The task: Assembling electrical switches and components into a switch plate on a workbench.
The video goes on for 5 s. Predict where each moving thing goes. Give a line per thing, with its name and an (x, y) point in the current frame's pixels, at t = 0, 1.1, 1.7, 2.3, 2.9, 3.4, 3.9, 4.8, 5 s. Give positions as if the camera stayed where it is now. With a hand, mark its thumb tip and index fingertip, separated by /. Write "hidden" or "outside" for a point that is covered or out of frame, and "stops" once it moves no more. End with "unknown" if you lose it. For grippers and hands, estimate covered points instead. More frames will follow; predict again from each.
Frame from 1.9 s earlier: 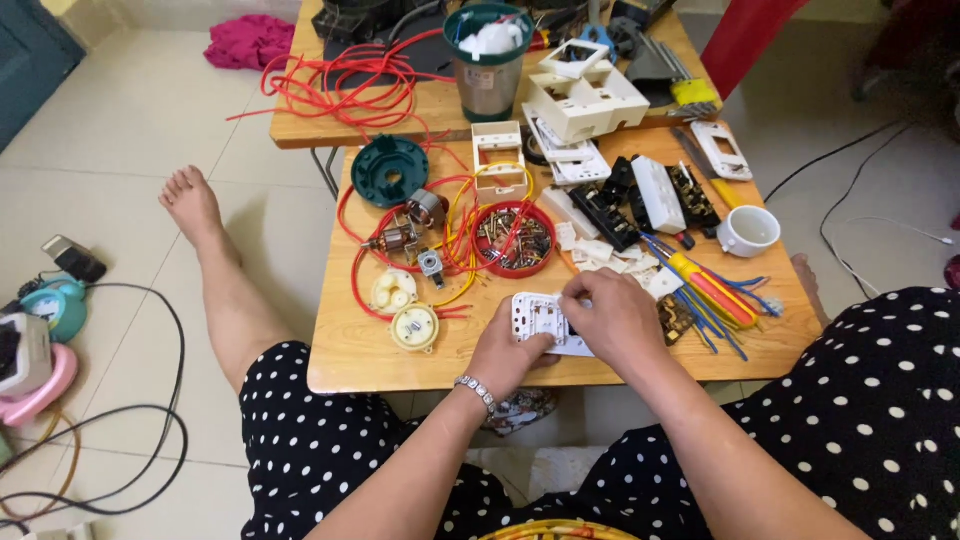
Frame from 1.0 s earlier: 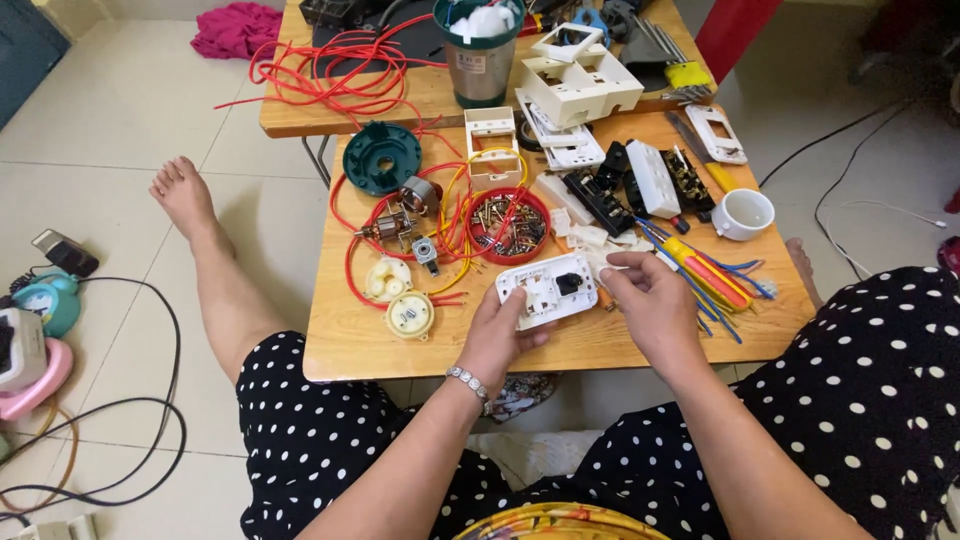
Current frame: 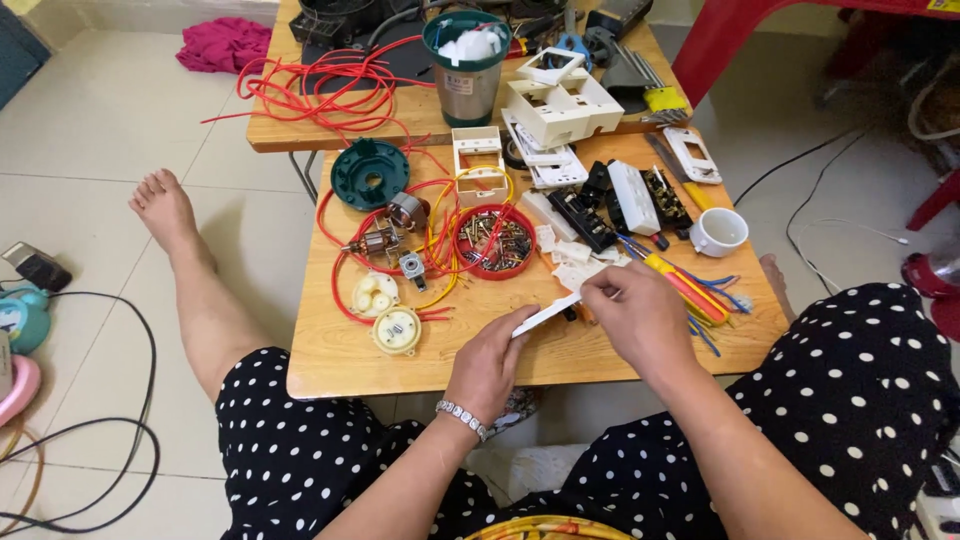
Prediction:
white switch and socket plate: (547, 312) (535, 319) (538, 321) (532, 320) (518, 326) (519, 327) (536, 320) stops
left hand: (523, 336)/(537, 306) (539, 354)/(513, 295) (541, 355)/(520, 294) (539, 354)/(516, 295) (536, 352)/(514, 293) (537, 352)/(506, 279) (537, 353)/(505, 278) (536, 353)/(509, 297) (539, 354)/(509, 297)
right hand: (587, 293)/(588, 292) (565, 319)/(562, 311) (568, 309)/(562, 302) (547, 301)/(549, 294) (520, 311)/(521, 305) (523, 309)/(527, 307) (566, 295)/(568, 287) (549, 339)/(555, 333) (558, 303)/(562, 300)

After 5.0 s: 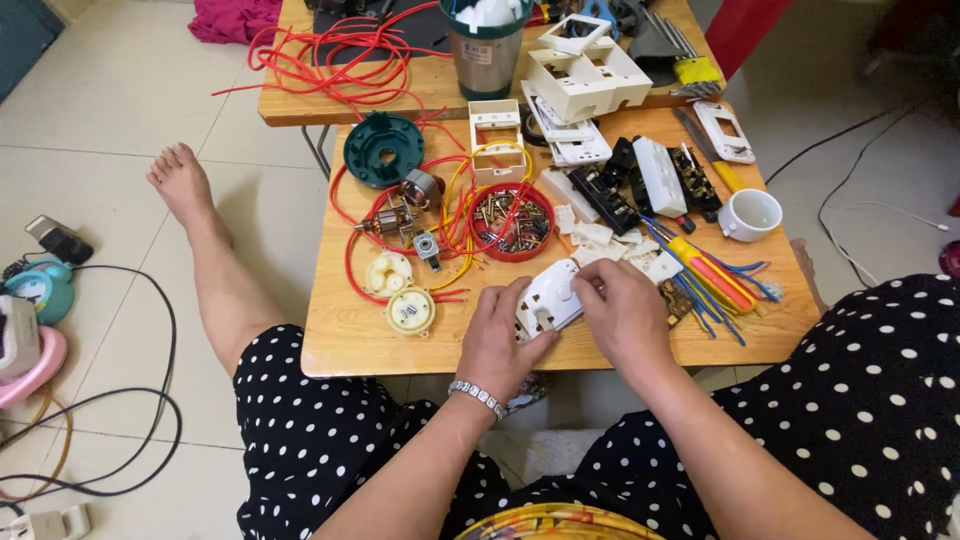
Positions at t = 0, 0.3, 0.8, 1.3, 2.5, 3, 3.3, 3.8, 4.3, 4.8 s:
white switch and socket plate: (547, 300) (547, 298) (548, 298) (551, 297) (555, 283) (555, 283) (552, 281) (553, 292) (545, 293) (537, 289)
small white cotton wad: (574, 279) hidden hidden hidden hidden hidden hidden hidden hidden (548, 297)
left hand: (554, 338)/(525, 279) (552, 336)/(524, 279) (552, 335)/(526, 276) (549, 332)/(528, 276) (557, 292)/(527, 285) (556, 293)/(526, 284) (557, 293)/(527, 284) (534, 287)/(526, 297) (529, 292)/(523, 290) (517, 298)/(520, 281)
right hand: (576, 285)/(580, 283) (574, 312)/(575, 307) (576, 307)/(579, 303) (578, 312)/(584, 308) (579, 295)/(578, 291) (575, 306)/(574, 300) (571, 282)/(570, 277) (583, 295)/(580, 293) (557, 313)/(560, 306) (558, 294)/(557, 286)

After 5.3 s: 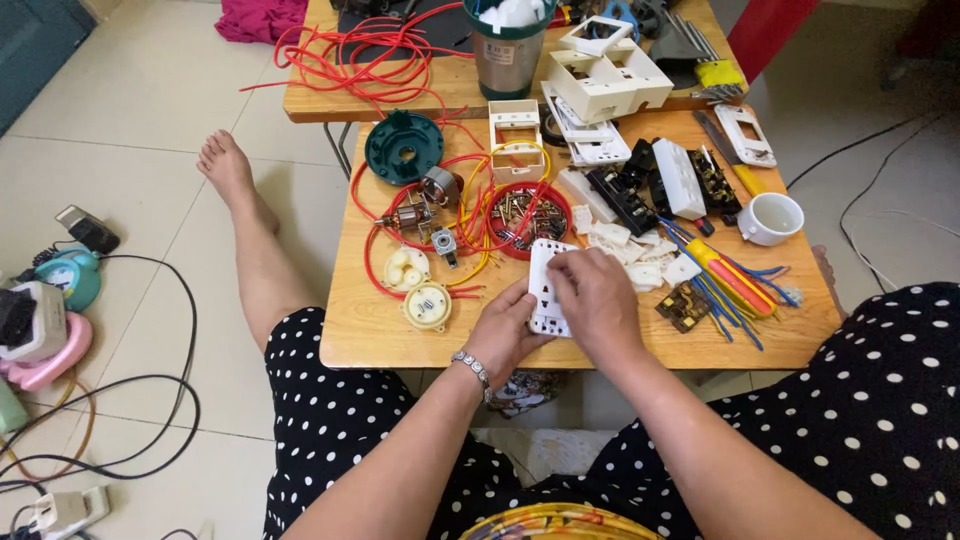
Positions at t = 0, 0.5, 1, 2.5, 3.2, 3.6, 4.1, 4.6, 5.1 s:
white switch and socket plate: (549, 288) (547, 276) (546, 284) (447, 164) (451, 153) (443, 162) stops
white multi-outlet socket strip: (678, 179) (678, 179) (678, 179) (678, 179) (678, 179) (678, 179) (678, 167) (611, 255) (557, 310)
small white cotton wad: (567, 282) (573, 271) (579, 261) (599, 299) (597, 283) (677, 245) (694, 240) (667, 241) (625, 266)
left hand: (528, 296)/(534, 278) (521, 290)/(528, 275) (520, 291)/(528, 275) (460, 171)/(428, 159) (528, 169)/(509, 139) (691, 205)/(670, 185) (697, 183)/(667, 169) (573, 249)/(576, 240) (531, 297)/(534, 291)
right hand: (551, 277)/(552, 268) (537, 306)/(534, 300) (582, 270)/(586, 264) (602, 308)/(601, 302) (602, 288)/(601, 284) (680, 255)/(679, 253) (698, 246)/(698, 245) (672, 246)/(677, 243) (578, 298)/(576, 291)

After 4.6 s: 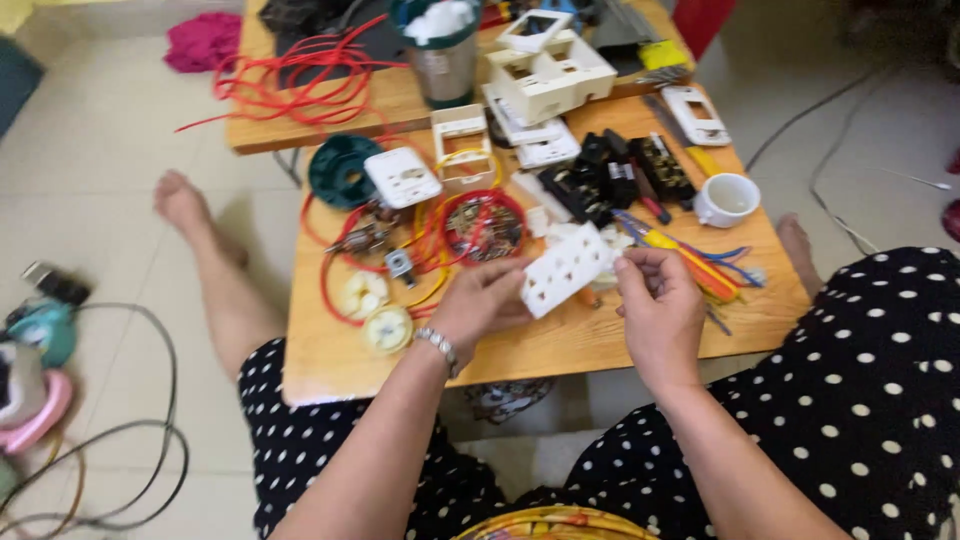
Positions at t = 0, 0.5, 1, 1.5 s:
white multi-outlet socket strip: (567, 270) (518, 330) (523, 327) (524, 321)
small white cotton wad: (614, 260) (575, 287) (541, 312) hidden
left hand: (520, 274)/(525, 261) (482, 326)/(488, 316) (498, 374)/(477, 316) (507, 361)/(485, 309)
right hand: (619, 264)/(624, 261) (529, 323)/(528, 315) (547, 326)/(547, 315) (530, 314)/(531, 311)

